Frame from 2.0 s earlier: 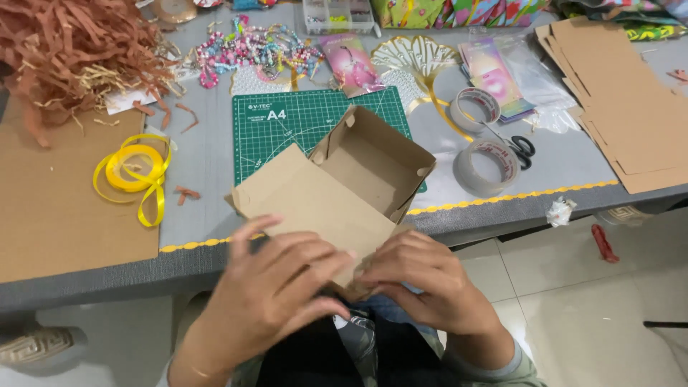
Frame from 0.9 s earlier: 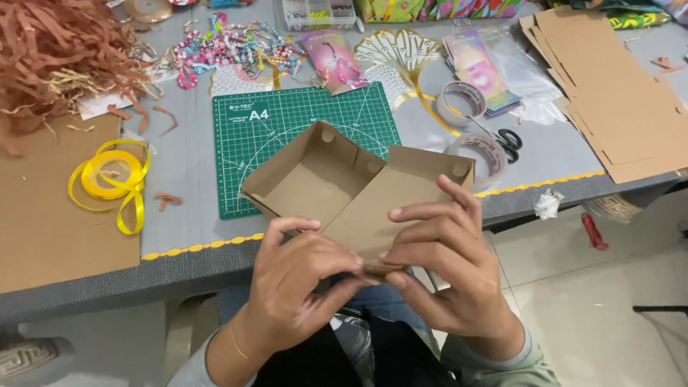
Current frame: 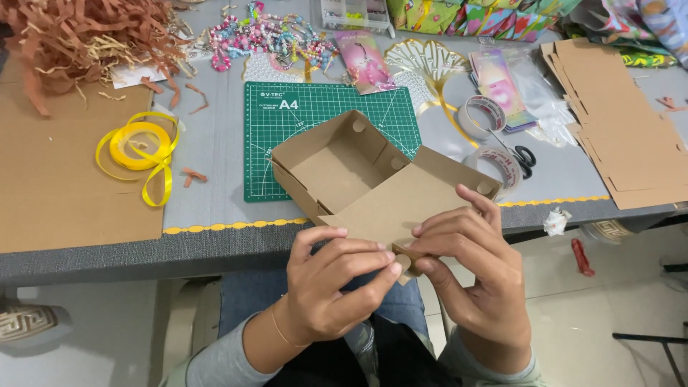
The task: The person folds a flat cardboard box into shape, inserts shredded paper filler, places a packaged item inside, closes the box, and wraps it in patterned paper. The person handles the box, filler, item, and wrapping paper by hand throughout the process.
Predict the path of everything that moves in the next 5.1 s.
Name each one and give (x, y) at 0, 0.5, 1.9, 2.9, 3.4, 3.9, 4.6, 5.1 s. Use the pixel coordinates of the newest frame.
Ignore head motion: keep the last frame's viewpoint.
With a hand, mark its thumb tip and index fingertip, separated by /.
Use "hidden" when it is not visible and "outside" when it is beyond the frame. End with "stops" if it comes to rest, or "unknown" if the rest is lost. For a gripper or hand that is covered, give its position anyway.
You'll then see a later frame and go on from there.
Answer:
brown cardboard box: (376, 191) (375, 189) (381, 182) (391, 170) (381, 175) (361, 143) (355, 146) (338, 145)
left hand: (387, 266)/(396, 272) (395, 261)/(396, 273) (410, 265)/(413, 257) (431, 248)/(439, 246) (332, 276)/(323, 235) (374, 242)/(368, 229) (347, 219)/(315, 176) (312, 207)/(282, 158)
right hand: (415, 258)/(410, 257) (413, 257)/(412, 256) (419, 258)/(428, 259) (465, 229)/(451, 243) (523, 186)/(479, 185) (431, 160)/(461, 106) (416, 184)/(436, 139) (392, 195)/(397, 152)

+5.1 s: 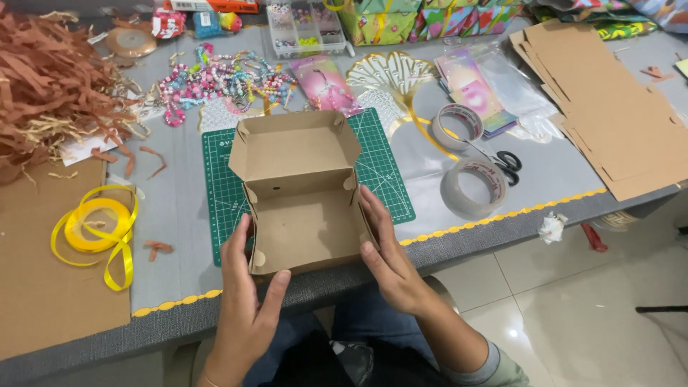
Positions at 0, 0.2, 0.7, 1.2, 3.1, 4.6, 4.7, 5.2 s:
brown cardboard box: (302, 193) (292, 192) (292, 195) (279, 191) stops
bunch of tan crinkled paper: hidden hidden hidden hidden (30, 142) hidden (322, 139) (253, 215)
large heap of rust-brown shredded paper: (48, 88) (48, 88) (48, 88) (48, 88) outside (16, 101) (6, 100) outside
left hand: (282, 268)/(244, 217) (265, 263)/(234, 216) (252, 263)/(249, 231) (242, 265)/(237, 234) outside (36, 139)/(33, 94) (34, 135)/(30, 95) (9, 135)/(19, 105)
right hand: (364, 243)/(365, 191) (354, 242)/(353, 191) (352, 245)/(339, 205) (338, 254)/(346, 195) (48, 155)/outside unknown

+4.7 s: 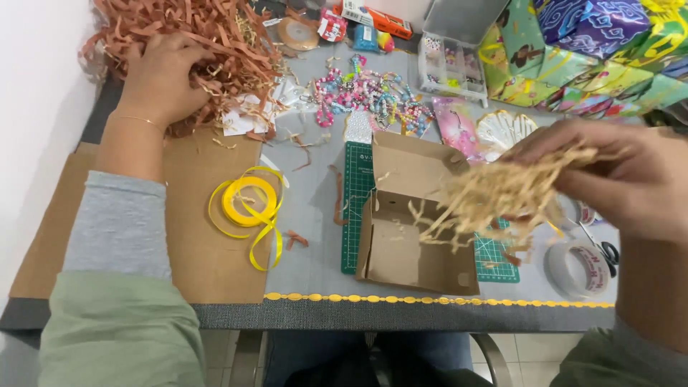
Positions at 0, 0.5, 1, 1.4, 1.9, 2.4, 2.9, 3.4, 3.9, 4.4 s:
bunch of tan crinkled paper: (505, 193) (406, 236) (410, 248) stops
bunch of rust-brown paper strips: hidden hidden hidden hidden hidden hidden hidden hidden (251, 78) (264, 68)
large heap of rust-brown shredded paper: (188, 54) (185, 47) (184, 56) (184, 56) (184, 56) (184, 56) (184, 56) (184, 56) (171, 37) (183, 23)
left hand: (199, 91)/(208, 55) (191, 90)/(205, 64) (290, 163)/(300, 126) (308, 183)/(335, 153) (314, 172)/(323, 161) (306, 162)/(316, 148) (305, 144)/(305, 144) (339, 140)/(336, 134) (220, 85)/(244, 58) (216, 102)/(234, 66)
right hand: (547, 169)/(521, 167) (458, 216)/(424, 220) (490, 263)/(480, 235) (474, 268)/(469, 248) (459, 234)/(445, 226) (393, 183)/(384, 168) (467, 232)/(459, 232) (342, 160)/(348, 114) (261, 90)/(252, 68) (282, 78)/(272, 78)

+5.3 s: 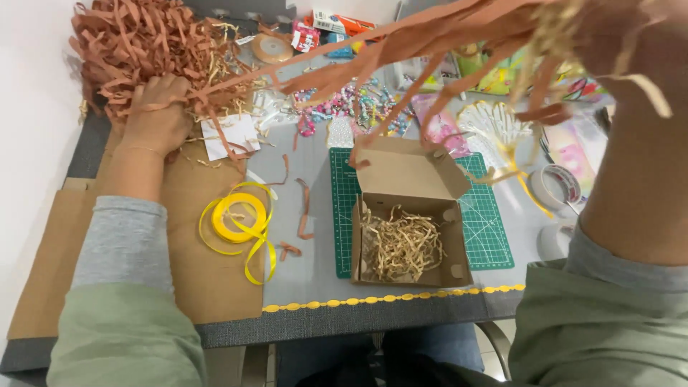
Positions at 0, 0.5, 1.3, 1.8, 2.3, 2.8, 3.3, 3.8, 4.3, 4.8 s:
bunch of tan crinkled paper: (402, 245) (402, 245) (402, 245) (402, 245) (402, 245) (402, 245) (402, 245) (402, 245) (390, 252) (410, 254)
bunch of rust-brown paper strips: (484, 38) (607, 180) (384, 227) (390, 225) (394, 226) (388, 238) (394, 236) (382, 230) (369, 225) (384, 227)
large heap of rust-brown shredded paper: (156, 59) (160, 70) (164, 78) stops
left hand: (174, 114)/(183, 93) (184, 125)/(202, 80) (311, 221)/(323, 176) (306, 215)/(314, 191) (328, 183)/(335, 161) (354, 200)/(358, 175) (309, 151)/(304, 147) (192, 79)/(188, 74) (203, 70)/(197, 31) (364, 200)/(363, 194)
right hand: (536, 25)/(516, 22) (678, 144)/outside (424, 254)/(385, 257) (403, 185)/(407, 174) (401, 173)/(390, 170) (366, 198)/(364, 201) (380, 223)/(380, 228) (424, 233)/(400, 239) (412, 247)/(383, 224) (442, 225)/(429, 225)

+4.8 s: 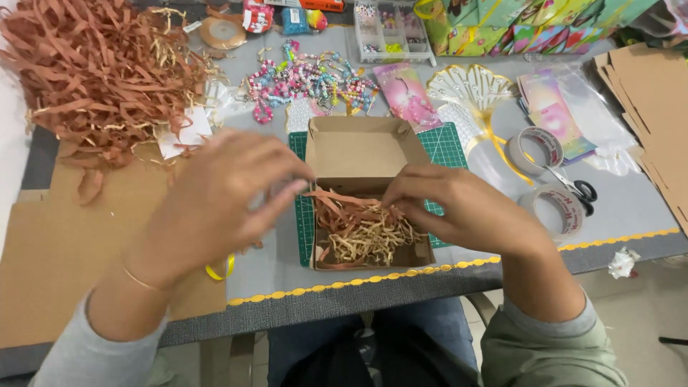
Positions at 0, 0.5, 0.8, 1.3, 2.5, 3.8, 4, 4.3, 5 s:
bunch of tan crinkled paper: (372, 239) (368, 242) (374, 237) (374, 237) (374, 237) (378, 245) (381, 244) (383, 243) (411, 244)
bunch of rust-brown paper strips: (344, 213) (363, 209) (352, 213) (352, 213) (352, 213) (378, 213) (379, 209) (365, 209) (361, 195)
single rust-brown paper strip: (226, 215) (226, 215) (226, 215) (259, 212) (426, 245) hidden hidden hidden hidden
left hand: (306, 190)/(307, 182) (335, 234)/(352, 213) (220, 204)/(199, 170) (258, 180)/(250, 183) (414, 222)/(409, 224) (367, 220)/(374, 201) (373, 228)/(364, 222) (376, 251)/(353, 241) (398, 263)/(359, 229)
right hand: (400, 207)/(386, 208) (392, 236)/(367, 191) (435, 225)/(427, 199) (445, 242)/(436, 223) (399, 240)/(414, 186) (414, 260)/(410, 245) (388, 283)/(400, 257) (394, 269)/(399, 237) (390, 109)/(417, 77)

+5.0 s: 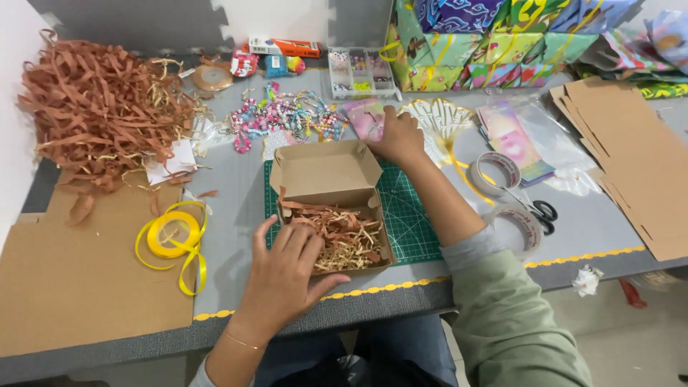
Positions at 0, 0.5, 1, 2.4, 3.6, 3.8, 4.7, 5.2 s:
pink item in clear packet: (368, 120) (374, 121) (387, 110) (327, 236) (344, 234) stops
left hand: (351, 277)/(318, 247) (305, 235)/(280, 191) (327, 250)/(315, 228) (325, 271)/(306, 263) (329, 284)/(295, 219) (334, 283)/(300, 223) (337, 283)/(301, 220) (344, 281)/(294, 221)
right hand: (361, 140)/(386, 112) (365, 142)/(389, 116) (387, 131)/(396, 105) (347, 266)/(315, 231) (400, 118)/(392, 136) (402, 125)/(401, 124) (392, 166)/(392, 164) (407, 135)/(406, 134)

